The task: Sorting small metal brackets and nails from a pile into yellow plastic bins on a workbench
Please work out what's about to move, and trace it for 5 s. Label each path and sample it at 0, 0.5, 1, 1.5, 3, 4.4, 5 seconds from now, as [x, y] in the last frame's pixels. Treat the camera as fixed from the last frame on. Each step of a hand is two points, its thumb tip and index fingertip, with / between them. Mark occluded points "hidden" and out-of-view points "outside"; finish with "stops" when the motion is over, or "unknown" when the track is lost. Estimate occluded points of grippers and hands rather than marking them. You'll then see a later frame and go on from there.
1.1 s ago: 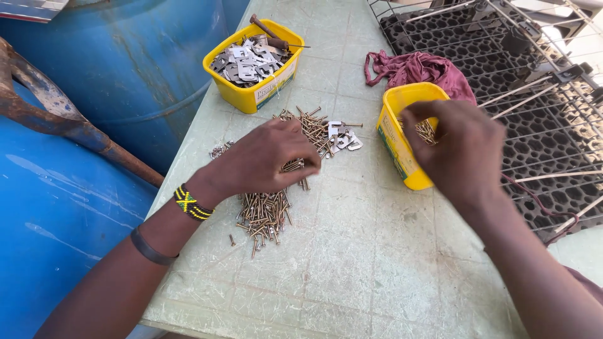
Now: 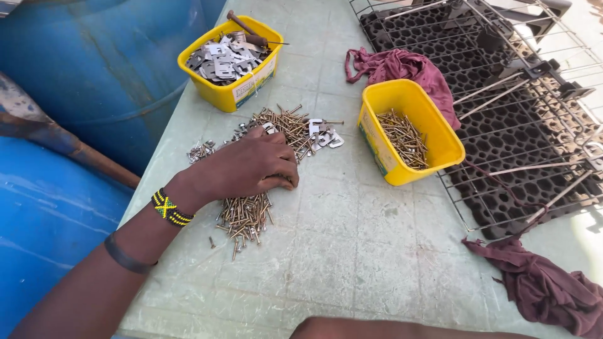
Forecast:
left hand: [293, 187]/[294, 184] [299, 187]/[303, 183] [305, 185]/[303, 179] [302, 185]/[301, 180] [290, 185]/[286, 187] [317, 168]/[318, 155] [304, 173]/[300, 163]

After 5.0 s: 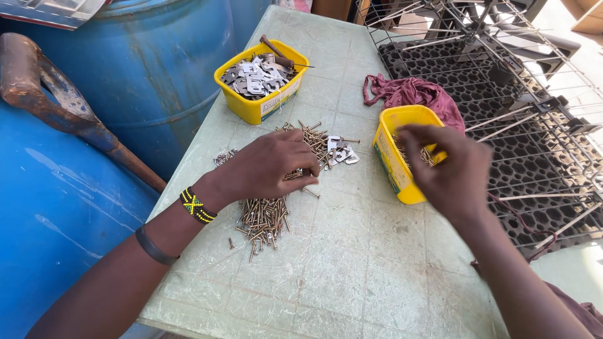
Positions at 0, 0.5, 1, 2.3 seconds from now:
thin brass-colored nail: [311, 193] [320, 194] [334, 172] hidden
left hand: [318, 184]/[315, 174] [318, 194]/[316, 191] [331, 174]/[330, 165] [323, 186]/[322, 184]
right hand: [400, 138]/[397, 131] [436, 120]/[442, 113] [357, 179]/[350, 163] [423, 140]/[423, 134]

